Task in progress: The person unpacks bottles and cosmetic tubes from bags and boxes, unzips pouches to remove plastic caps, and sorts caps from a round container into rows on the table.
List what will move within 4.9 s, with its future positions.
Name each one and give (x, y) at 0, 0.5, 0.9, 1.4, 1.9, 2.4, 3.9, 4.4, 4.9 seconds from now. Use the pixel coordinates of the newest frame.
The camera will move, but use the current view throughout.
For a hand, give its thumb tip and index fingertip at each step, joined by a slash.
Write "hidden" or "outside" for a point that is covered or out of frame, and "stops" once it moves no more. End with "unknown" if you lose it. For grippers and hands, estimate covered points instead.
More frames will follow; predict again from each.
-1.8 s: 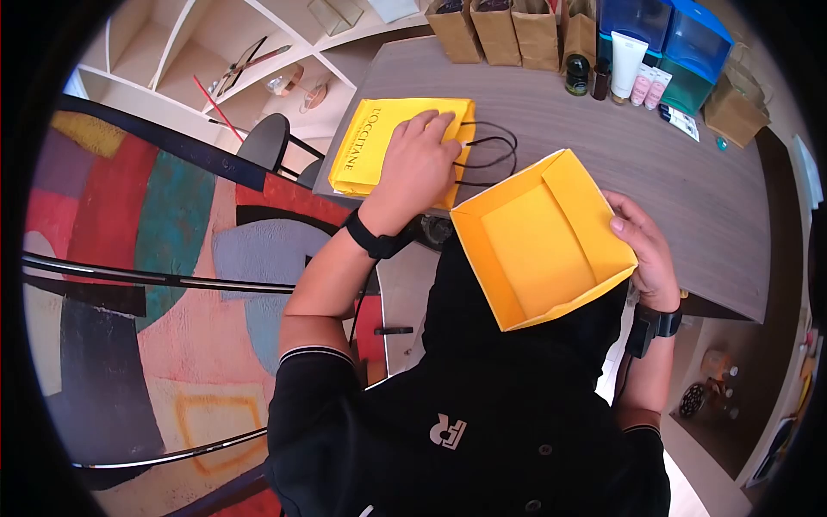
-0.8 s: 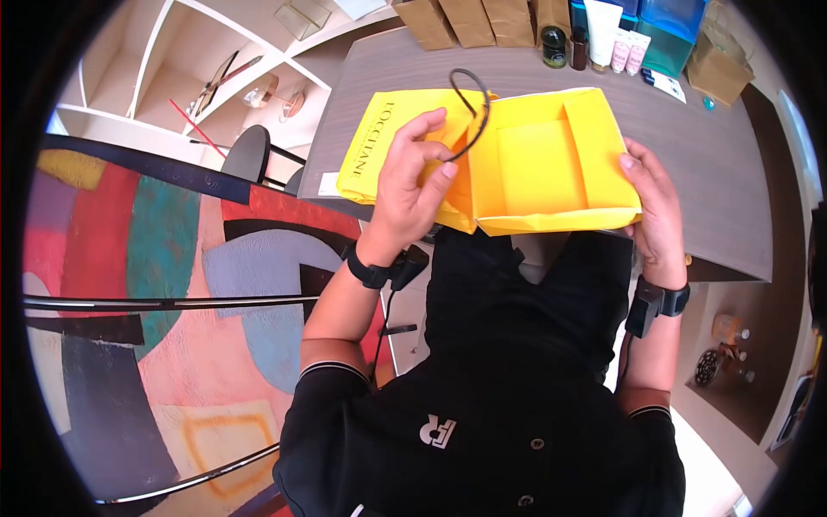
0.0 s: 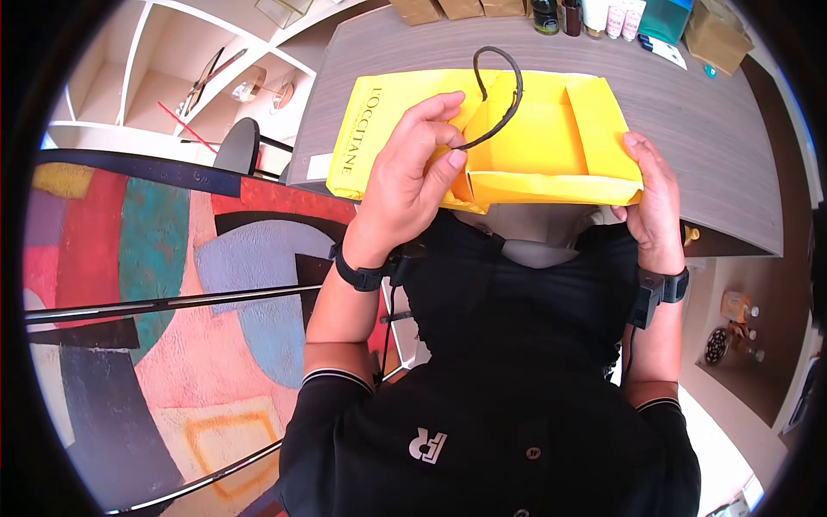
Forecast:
yellow L'Occitane paper bag: (403, 136) (458, 155) (337, 90) (306, 97) (276, 71) outside outside stops
small brown paper bag: (417, 10) (417, 10) (417, 10) (417, 10) (417, 10) (417, 10) outside outside outside
black marble-patterned box: outside outside outside outside outside outside outside outside (373, 8)
left hand: (464, 153)/(459, 145) (497, 146)/(493, 134) (241, 70)/(239, 61) (245, 100)/(232, 86) (251, 111)/(237, 101) outside outside outside (389, 44)/(354, 32)
right hand: (633, 134)/(616, 131) (527, 163)/(520, 148) (604, 147)/(600, 126) (626, 131)/(623, 122) (632, 138)/(632, 133) stops

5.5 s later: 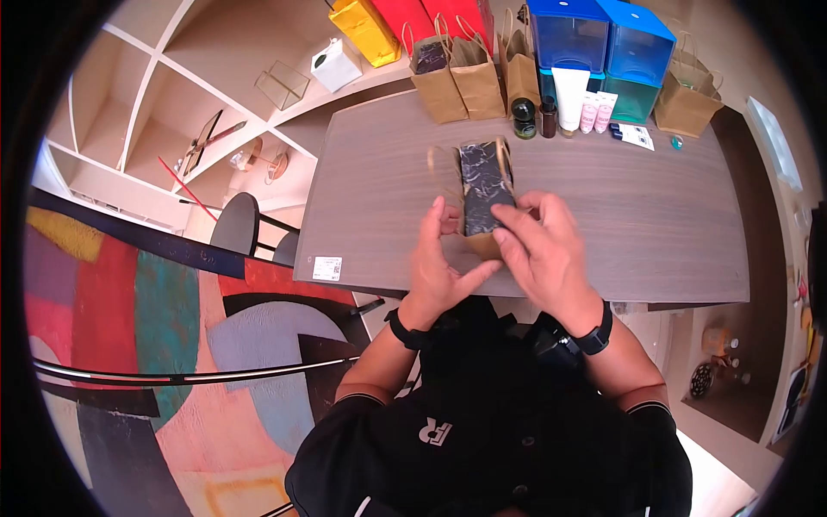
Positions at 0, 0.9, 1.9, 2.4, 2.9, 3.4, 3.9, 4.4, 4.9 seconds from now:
small brown paper bag: (483, 200) (552, 218) (542, 233) (447, 203) (423, 201) (391, 185) (362, 181) (363, 96) (395, 86)
black marble-patterned box: (485, 187) (577, 206) (602, 249) (600, 217) (589, 217) stops
left hand: (492, 261)/(434, 198) (540, 274)/(538, 169) (506, 206)/(497, 173) (399, 189)/(400, 166) (413, 207)/(394, 165) (438, 209)/(430, 184) (391, 192)/(380, 191) (328, 105)/(327, 110) (364, 76)/(363, 83)
right hand: (504, 238)/(505, 210) (571, 239)/(599, 216) (584, 254)/(581, 235) (639, 231)/(627, 221) (629, 214)/(620, 226) stops

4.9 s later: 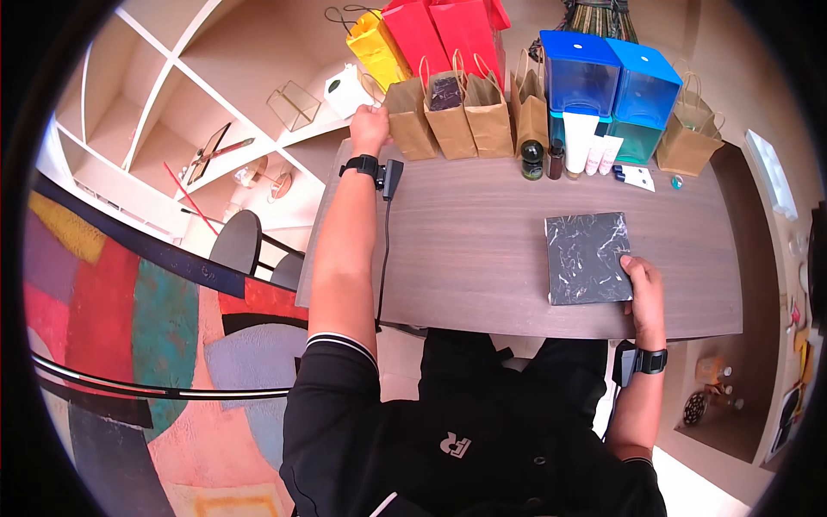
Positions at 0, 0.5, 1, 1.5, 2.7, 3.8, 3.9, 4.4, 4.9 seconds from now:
black marble-patterned box: (588, 258) (576, 253) (592, 249) (555, 263) (558, 259) (544, 257) (543, 257) (547, 258) (551, 259)
blue zip pouch: hidden hidden hidden (552, 263) (674, 264) stops
blue zip pouch: hidden hidden hidden hidden (543, 266) (536, 262) (532, 261) (641, 231) (648, 263)
left hand: (380, 107)/(377, 114) (518, 258)/(515, 181) (556, 308)/(563, 208) (495, 292)/(484, 250) (454, 279)/(445, 255) unknown
right hand: (627, 255)/(619, 270) (614, 241)/(608, 258) (631, 241)/(627, 235) (565, 254)/(562, 233) (694, 270)/(697, 267) (542, 264)/(555, 251) (544, 260)/(551, 245) (659, 241)/(665, 225) (658, 267)/(666, 256)

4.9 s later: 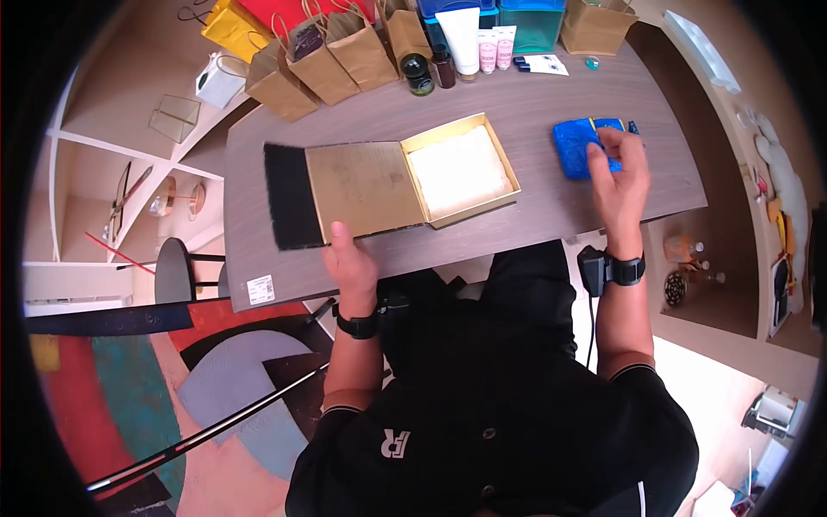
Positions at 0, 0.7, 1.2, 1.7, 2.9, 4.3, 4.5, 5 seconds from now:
black marble-patterned box: (460, 169) (465, 168) (408, 158) (238, 165) (240, 119) (239, 130) stops
small brown paper bag: (320, 65) (320, 65) (320, 65) (320, 65) (320, 65) (344, 162) (367, 199) (365, 193)
black marble-patterned box: (306, 41) (306, 41) (306, 41) (306, 41) (306, 41) (318, 130) (342, 177) (349, 168)
left hand: (334, 223)/(337, 192) (458, 205)/(407, 151) (389, 192)/(349, 153) (223, 178)/(216, 178) (271, 130)/(227, 127) (334, 176)/(329, 169) (356, 234)/(326, 206) (401, 249)/(300, 178)
right hand: (592, 148)/(598, 134) (542, 158)/(545, 142) (482, 187)/(479, 156) (493, 193)/(498, 174) (488, 186)/(495, 173) (489, 188)/(496, 178) (469, 190)/(470, 175) (367, 194)/(372, 172)

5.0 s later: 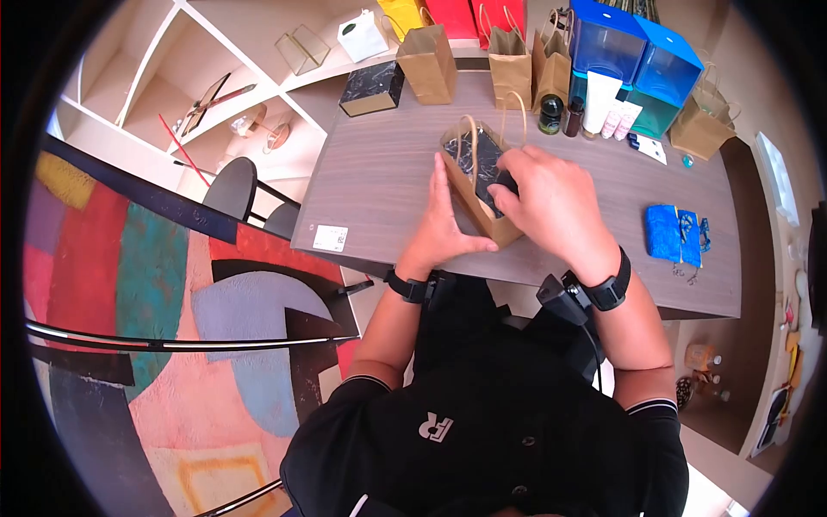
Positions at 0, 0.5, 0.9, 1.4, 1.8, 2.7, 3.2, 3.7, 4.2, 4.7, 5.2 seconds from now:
small brown paper bag: (479, 194) (507, 197) (525, 185) (509, 194) (453, 183) (474, 182) (479, 184) (473, 198) (475, 145) (466, 84) (473, 80)
black marble-patterned box: (483, 165) (515, 163) (559, 150) (569, 184) (577, 169) (589, 212) stops
left hand: (498, 253)/(433, 154) (523, 248)/(467, 161) (502, 223)/(442, 157) (458, 181)/(450, 149) (397, 176)/(403, 157) (414, 172)/(448, 165) (444, 192)/(436, 164) (467, 240)/(469, 197) (438, 159)/(421, 156) (435, 99)/(422, 95) (447, 85)/(436, 80)
right hand: (504, 192)/(515, 177) (533, 200)/(551, 167) (567, 187)/(578, 154) (557, 209)/(565, 170) (621, 183)/(627, 165) (597, 244)/(607, 212) (516, 235)/(522, 219) (512, 217)/(520, 211) (572, 207)/(582, 186) (577, 212)/(585, 200) (578, 215)/(586, 204)

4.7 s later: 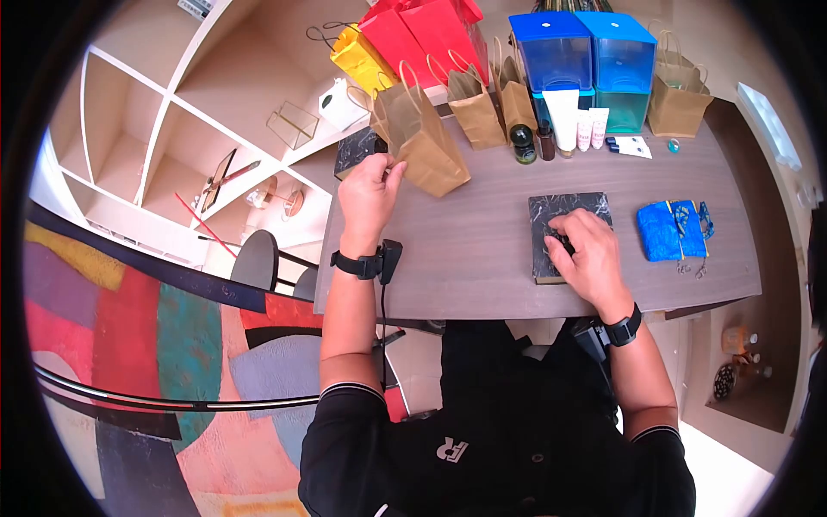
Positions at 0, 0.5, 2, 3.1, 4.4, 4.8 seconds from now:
small brown paper bag: (424, 145) (436, 135) (437, 118) stops
black marble-patterned box: (571, 235) (571, 235) (574, 239) (558, 239) (544, 241) (549, 245)
blue zip pouch: hidden hidden hidden hidden (526, 228) (588, 196)
left hand: (402, 165)/(390, 165) (415, 145)/(404, 143) (548, 291)/(524, 201) (548, 288)/(508, 216) (500, 264)/(502, 246) (500, 265)/(499, 248)
right hand: (552, 242)/(558, 229) (553, 245)/(558, 232) (634, 230)/(631, 229) (585, 224)/(589, 217) (521, 249)/(537, 243) (588, 221)/(610, 183)

